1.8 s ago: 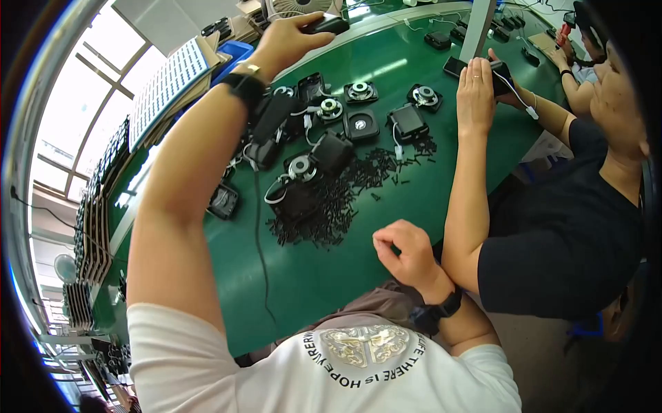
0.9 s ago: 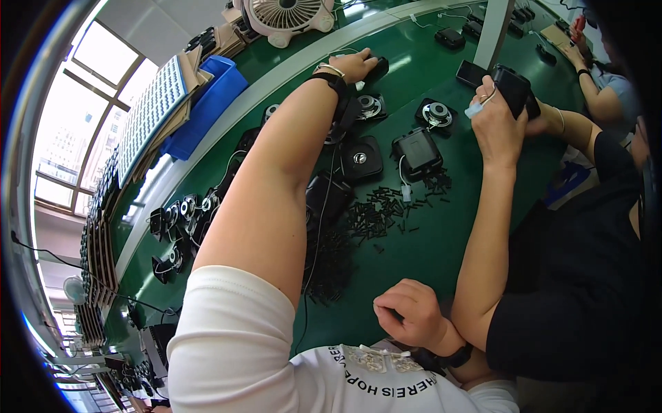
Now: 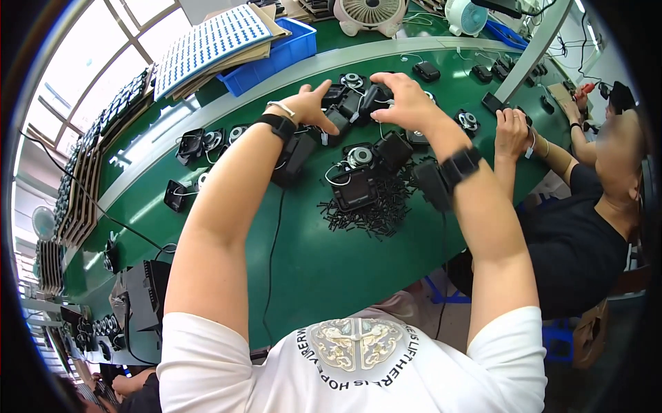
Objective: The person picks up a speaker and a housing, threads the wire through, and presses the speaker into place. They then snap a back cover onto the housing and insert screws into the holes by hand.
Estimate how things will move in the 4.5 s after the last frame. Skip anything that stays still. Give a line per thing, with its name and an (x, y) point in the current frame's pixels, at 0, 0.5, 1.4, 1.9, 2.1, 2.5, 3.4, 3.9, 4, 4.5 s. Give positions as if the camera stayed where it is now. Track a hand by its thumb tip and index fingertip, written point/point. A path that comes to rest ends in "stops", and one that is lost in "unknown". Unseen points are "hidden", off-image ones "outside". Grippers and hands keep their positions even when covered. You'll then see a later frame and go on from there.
bunch of wired black speaker housings: (339, 112) (333, 113) (307, 103) (289, 90) (275, 82) (232, 84) (189, 277) (214, 284) (217, 282) (212, 278)
black speaker housing with white plug: (372, 101) (359, 107) (359, 110) (363, 108) (363, 106) (348, 98) (258, 250) (274, 273) (274, 272) (272, 266)
left hand: (330, 132)/(327, 84) (313, 126)/(323, 110) (302, 91)/(303, 92) (282, 75)/(287, 72) (271, 64)/(277, 61) (206, 58)/(216, 54) (162, 244)/(169, 240) (196, 280)/(202, 274) (199, 284)/(205, 279) (201, 286)/(199, 272)
right hand: (376, 114)/(373, 77) (365, 125)/(342, 99) (349, 112)/(351, 97) (356, 110)/(361, 101) (352, 105)/(361, 98) (332, 76)/(347, 78) (225, 240)/(246, 217) (247, 276)/(254, 256) (251, 287)/(256, 266) (247, 285)/(243, 257)

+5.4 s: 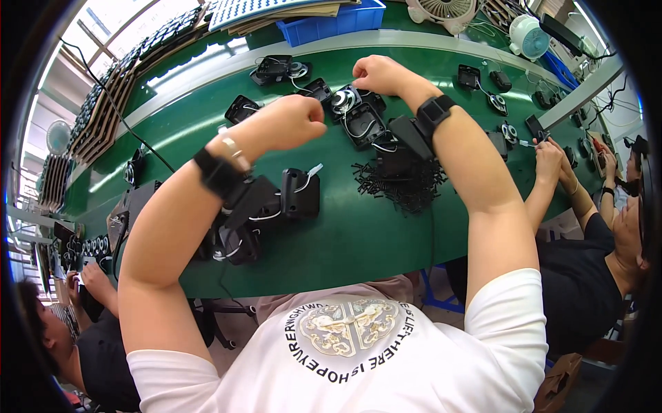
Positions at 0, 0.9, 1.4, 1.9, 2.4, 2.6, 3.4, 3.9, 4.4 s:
round silver speaker on black panel: (344, 100) (349, 57) (403, 166) (411, 230) (405, 231) (392, 232) (365, 244) (368, 249) hidden
black speaker back cover with wire: hidden (334, 125) (339, 154) (345, 187) (352, 222) (347, 252) (339, 291) (332, 258) (360, 253)
left hand: (319, 133)/(310, 131) (337, 84)/(338, 84) (356, 180)/(364, 170) (350, 250)/(375, 233) (326, 221)/(342, 213) (324, 264)/(336, 254) (344, 297)/(352, 279) (327, 274)/(334, 244) (349, 259)/(361, 228)
right hand: (354, 85)/(354, 79) (357, 46)/(365, 47) (426, 158)/(425, 137) (427, 227)/(429, 218) (421, 235)/(424, 232) (405, 239)/(410, 233) (369, 253)/(374, 231) (375, 273)/(387, 248) (354, 261)/(370, 221)

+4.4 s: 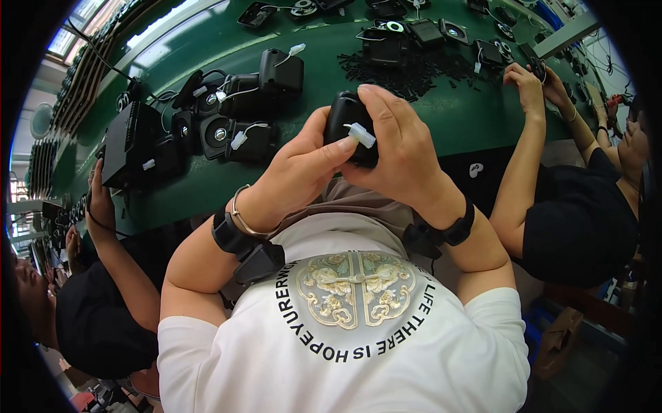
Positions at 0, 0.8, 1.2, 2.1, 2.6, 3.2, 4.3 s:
black speaker back cover with wire: (354, 129) (354, 117) (363, 125) (371, 135) (372, 136) (357, 126) (346, 149)
left hand: (342, 128)/(354, 105) (309, 68)/(312, 54) (348, 108)/(349, 94) (360, 159)/(351, 86) (365, 160)/(356, 97) (371, 151)/(369, 130) (339, 180)/(355, 146)
right hand: (348, 149)/(362, 82) (359, 139)/(349, 86) (365, 144)/(358, 93) (382, 156)/(362, 106) (383, 159)/(360, 111) (365, 143)/(373, 110) (390, 114)/(393, 112)

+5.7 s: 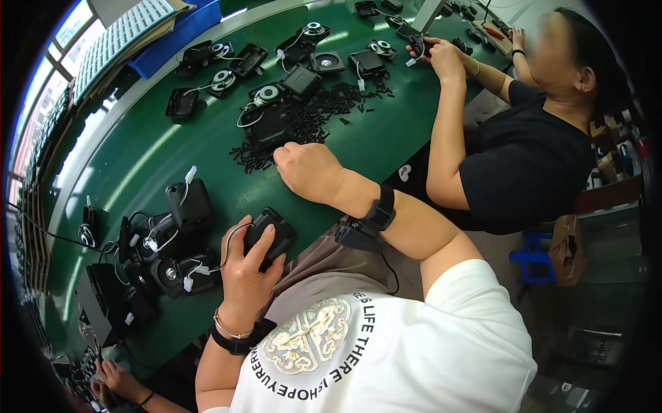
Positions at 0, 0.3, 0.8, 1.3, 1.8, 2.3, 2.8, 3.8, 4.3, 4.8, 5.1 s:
black speaker back cover with wire: (268, 236) (267, 234) (264, 233) (262, 228) (261, 223) (259, 222) (264, 215) (272, 229) (275, 226) (272, 228) (276, 236)
right hand: (281, 167)/(282, 159) (275, 197)/(274, 194) (281, 212)/(279, 208) (297, 232)/(293, 228) (315, 156)/(312, 148) (283, 236)/(284, 235) (272, 238)/(269, 235) (279, 188)/(282, 184) (254, 217)/(256, 210) (254, 222)/(252, 208) (298, 162)/(303, 156)

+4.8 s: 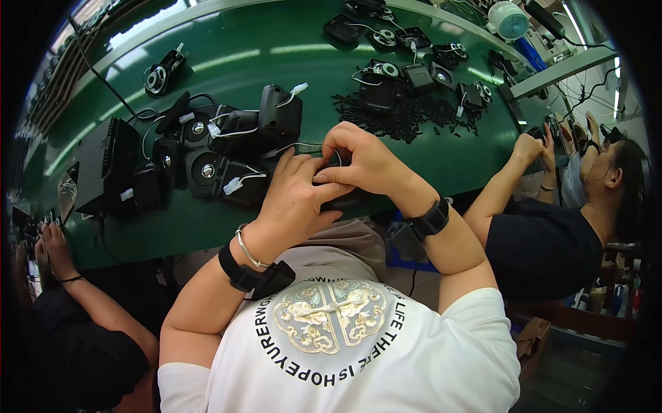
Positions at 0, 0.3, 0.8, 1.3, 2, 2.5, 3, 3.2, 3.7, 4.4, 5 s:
black speaker back cover with wire: (339, 184) (346, 183) (275, 18) (260, 46) hidden hidden hidden (319, 33) stops
round silver speaker on black panel: hidden (393, 13) (393, 13) (393, 13) (413, 11) outside (412, 46) (369, 159) (347, 177) (330, 175) (330, 175)
black speaker back cover with wire: hidden (373, 3) (373, 3) (373, 3) (373, 3) (417, 32) (286, 69) (318, 223) (294, 198) (361, 133) (363, 157)
black speaker housing with white plug: (242, 182) (242, 182) (242, 182) (242, 182) (242, 182) (242, 182) (242, 182) (242, 182) (242, 182) (242, 182) (217, 223)
left hand: (331, 214)/(352, 188) (340, 212)/(370, 179) (275, 28)/(287, 6) (263, 55)/(272, 27) (386, 27)/(395, 21) (421, 24)/(418, 20) (371, 30)/(387, 34) (332, 202)/(352, 183) (290, 161)/(313, 178) (307, 109)/(301, 109) (212, 235)/(203, 202)
right hand: (324, 169)/(330, 156) (402, 142)/(407, 139) (445, 46)/(447, 49) (401, 28)/(402, 13) (411, 31)/(411, 22) outside (384, 74)/(403, 23) (357, 183)/(372, 129) (344, 195)/(358, 152) (359, 163)/(371, 136) (356, 184)/(371, 160)

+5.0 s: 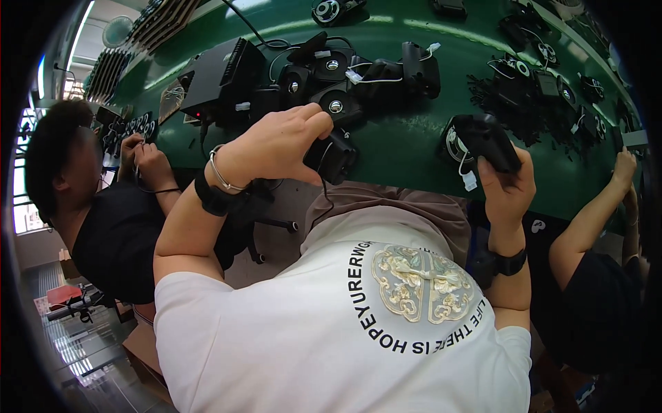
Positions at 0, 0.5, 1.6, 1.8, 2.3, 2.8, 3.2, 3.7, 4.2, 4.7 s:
black speaker back cover with wire: (488, 142) (481, 146) (471, 137) (470, 143) (463, 137) (473, 134) (484, 130) (489, 126) (482, 138) (476, 136)
black speaker housing with white plug: (330, 157) (332, 124) (328, 137) stops
left hand: (321, 167)/(324, 133) (314, 142)/(310, 132) (450, 165)/(464, 147) (443, 150)/(451, 140) (439, 128)/(448, 129) (424, 111)/(438, 103) (454, 179)/(457, 118) (457, 167)/(460, 108) (459, 168)/(464, 110) (461, 160)/(447, 131)
right hand: (476, 166)/(495, 147) (472, 169)/(489, 148) (475, 152)/(489, 130) (484, 166)/(515, 117) (470, 162)/(451, 109) (472, 162)/(457, 114) (473, 148)/(479, 111) (479, 130)/(481, 110) (464, 143)/(498, 119) (461, 145)/(493, 114)

